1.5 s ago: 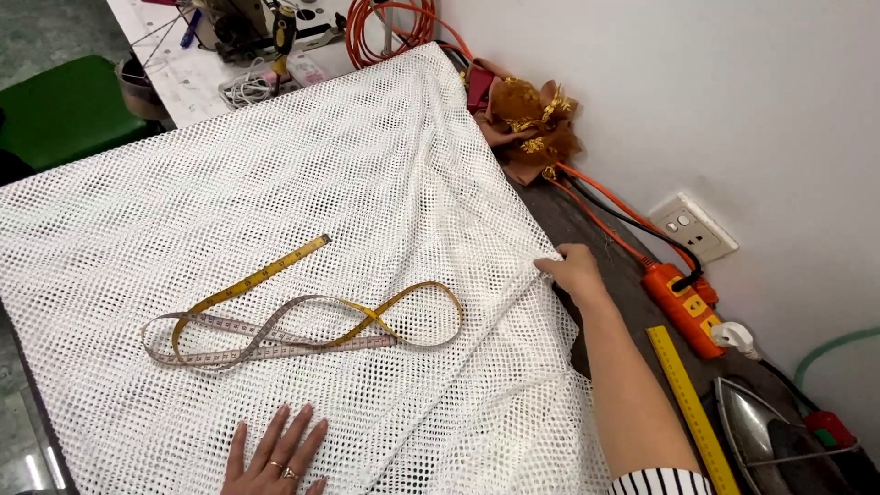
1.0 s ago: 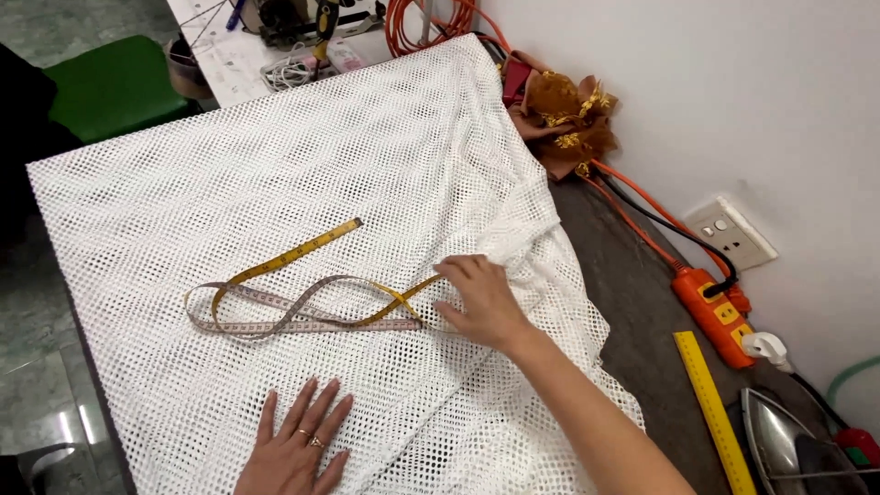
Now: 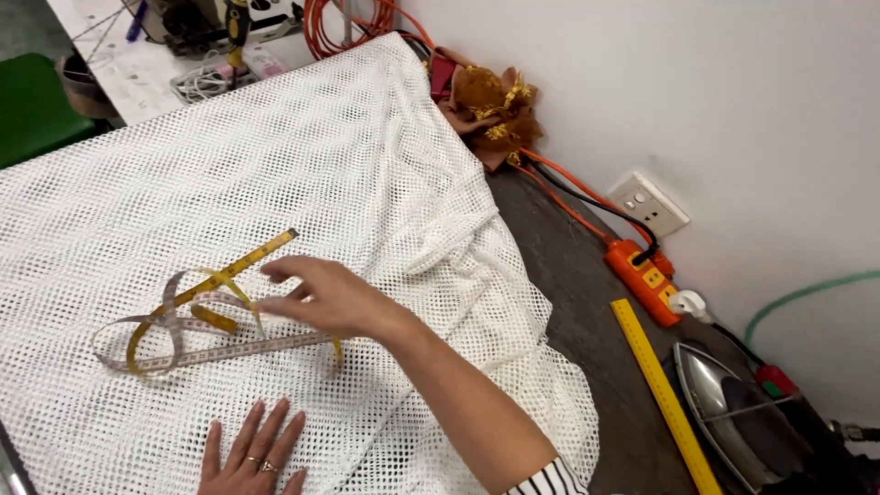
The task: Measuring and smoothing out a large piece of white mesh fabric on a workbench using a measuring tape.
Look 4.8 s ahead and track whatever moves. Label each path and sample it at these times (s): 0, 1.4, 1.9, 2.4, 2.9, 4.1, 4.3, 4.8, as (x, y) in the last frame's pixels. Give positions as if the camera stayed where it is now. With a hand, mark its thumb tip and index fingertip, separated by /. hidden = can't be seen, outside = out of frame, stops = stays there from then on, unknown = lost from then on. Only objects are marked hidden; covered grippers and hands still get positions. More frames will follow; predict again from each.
white mesh fabric: (296, 245) (310, 271) (313, 273) (312, 274) (313, 275) (319, 264) stops
left hand: (307, 475)/(302, 413) (310, 476)/(302, 415) (311, 475)/(303, 414) (312, 475)/(303, 415) (309, 474)/(301, 414) (331, 467)/(307, 412) stops
right hand: (273, 298)/(275, 273) (489, 287)/(500, 285) (526, 274)/(539, 284) (573, 256)/(586, 250) (550, 289)/(564, 277) (511, 180)/(516, 179) (472, 197)/(496, 175) (502, 188)/(509, 168)

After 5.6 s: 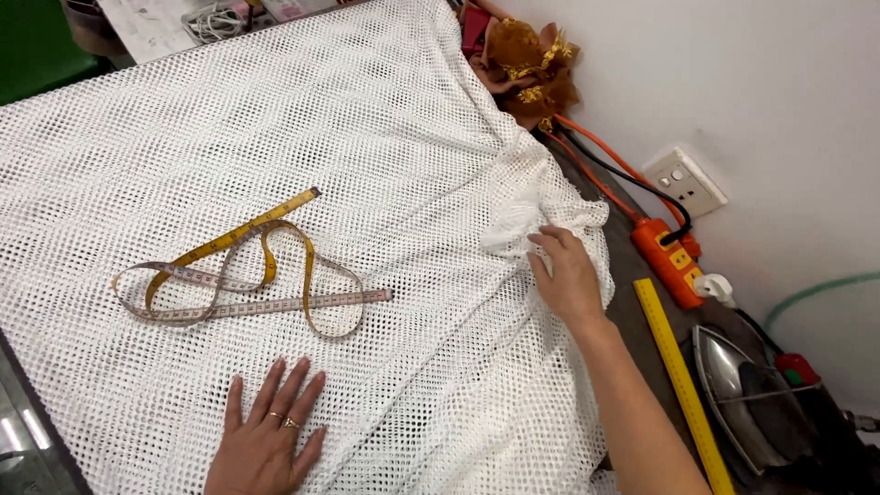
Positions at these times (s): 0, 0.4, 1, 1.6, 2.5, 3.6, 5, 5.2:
white mesh fabric: (357, 241) (371, 246) (375, 250) (379, 251) (384, 271) (395, 379) (353, 458) (351, 453)
left hand: (325, 432)/(321, 371) (325, 431)/(322, 370) (327, 433)/(324, 370) (329, 430)/(325, 368) (323, 434)/(320, 372) outside/(312, 461) outside outside
right hand: (535, 253)/(534, 236) (619, 271)/(644, 273) (607, 299)/(622, 283) (618, 276)/(619, 253) (607, 380)/(597, 363) outside outside outside

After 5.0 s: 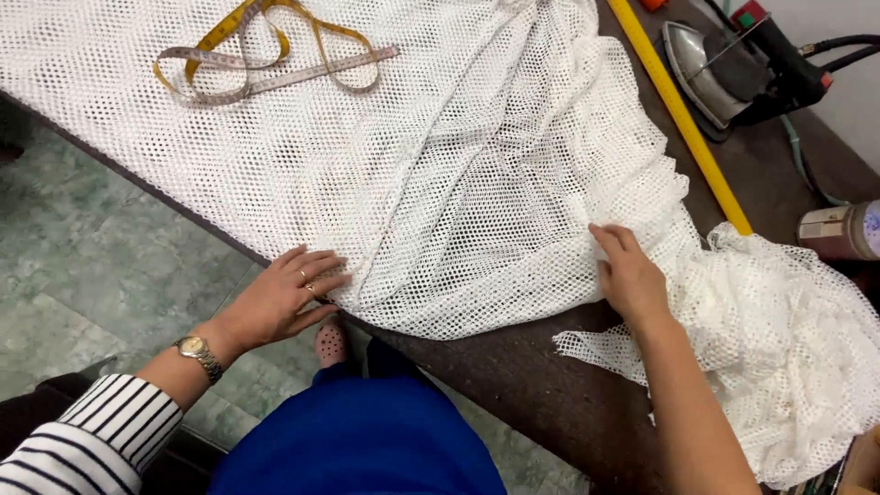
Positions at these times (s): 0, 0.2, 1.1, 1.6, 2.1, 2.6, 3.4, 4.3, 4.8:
white mesh fabric: (413, 158) (409, 159) (411, 162) (410, 164) (421, 168) (415, 169) (418, 173) (413, 171) (410, 176)
left hand: (336, 307)/(350, 279) (330, 316)/(346, 290) (331, 320)/(351, 302) (334, 319)/(347, 299) (350, 304)/(367, 262) (351, 306)/(368, 264) (349, 310)/(367, 263) (329, 315)/(343, 286) (326, 314)/(336, 297)
right hand: (604, 265)/(591, 233) (617, 295)/(608, 282) (566, 357)/(563, 340) (590, 384)/(599, 365) (608, 324)/(607, 299) (548, 329)/(552, 327) (560, 388)/(561, 393) (557, 405)/(568, 406) (441, 380)/(441, 356)

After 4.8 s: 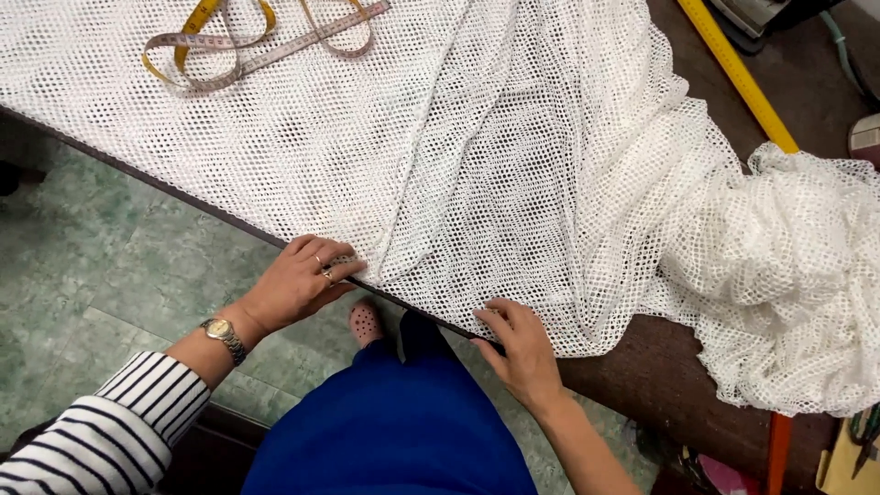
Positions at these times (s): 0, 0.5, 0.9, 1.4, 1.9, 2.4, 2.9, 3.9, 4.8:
white mesh fabric: (419, 131) (414, 129) (409, 125) (409, 127) (405, 111) (373, 107) (343, 109) (354, 112) (329, 99)
left hand: (354, 284)/(362, 266) (372, 298)/(380, 280) (314, 270)/(325, 238) (301, 267)/(305, 220) (288, 257)/(298, 217) (269, 257)/(280, 218) (218, 226)/(226, 212) (213, 221)/(225, 196) (102, 167)/(106, 141)
right hand: (478, 337)/(475, 313) (446, 314)/(445, 292) (406, 304)/(397, 272) (396, 306)/(383, 276) (383, 274)/(374, 258) (401, 288)/(397, 260) (331, 287)/(325, 260) (351, 287)/(349, 261) (214, 226)/(202, 183)

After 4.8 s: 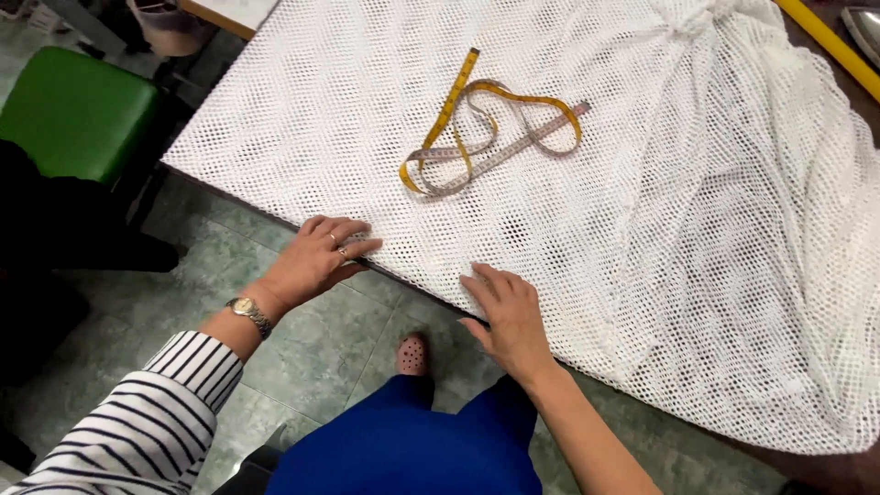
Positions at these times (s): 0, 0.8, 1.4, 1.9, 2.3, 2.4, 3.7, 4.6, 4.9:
white mesh fabric: (591, 199) (564, 191) (544, 184) (541, 179) (533, 167) (534, 171) (608, 153) (655, 123) (646, 130)
left hand: (364, 266)/(376, 244) (345, 255)/(351, 235) (311, 238)/(314, 217) (275, 226)/(290, 209) (272, 224)/(280, 205) (238, 206)/(233, 190) (506, 231)/(489, 175) (707, 290)/(717, 226) (749, 296)/(754, 226)
right hand: (465, 319)/(462, 279) (440, 306)/(442, 267) (400, 293)/(391, 259) (410, 288)/(391, 260) (410, 288)/(391, 262) (410, 289)/(391, 261) (717, 255)/(719, 235) (779, 244)/(777, 216) (752, 250)/(770, 198)

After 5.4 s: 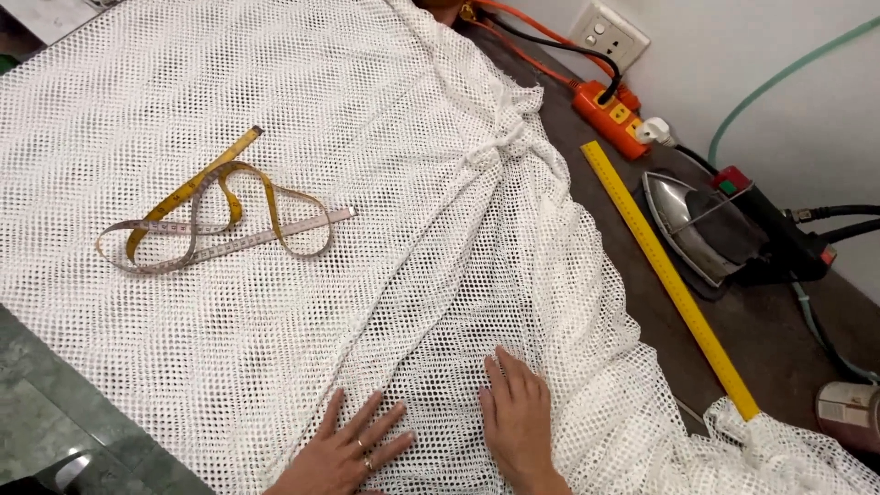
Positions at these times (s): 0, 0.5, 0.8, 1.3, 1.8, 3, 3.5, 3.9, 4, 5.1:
white mesh fabric: (357, 254) (353, 180) (339, 151) (332, 149) (331, 139) (324, 151) (327, 148) (327, 148) (327, 147) (329, 158)
left hand: outside/(417, 433) (384, 336)/(378, 282) (388, 293)/(386, 246) (389, 287)/(388, 240) (390, 284)/(389, 236) (394, 281)/(390, 234) (395, 280)/(393, 235) (395, 280)/(392, 234) (395, 279)/(392, 233) (403, 288)/(391, 258)
right hand: (482, 391)/(486, 359) (423, 324)/(433, 278) (528, 202)/(521, 190) (528, 125)/(540, 124) (550, 93)/(562, 86) (550, 115)/(554, 95) (495, 160)/(505, 155) (554, 173)/(545, 170) (560, 158)/(553, 153) (504, 165)/(489, 150)

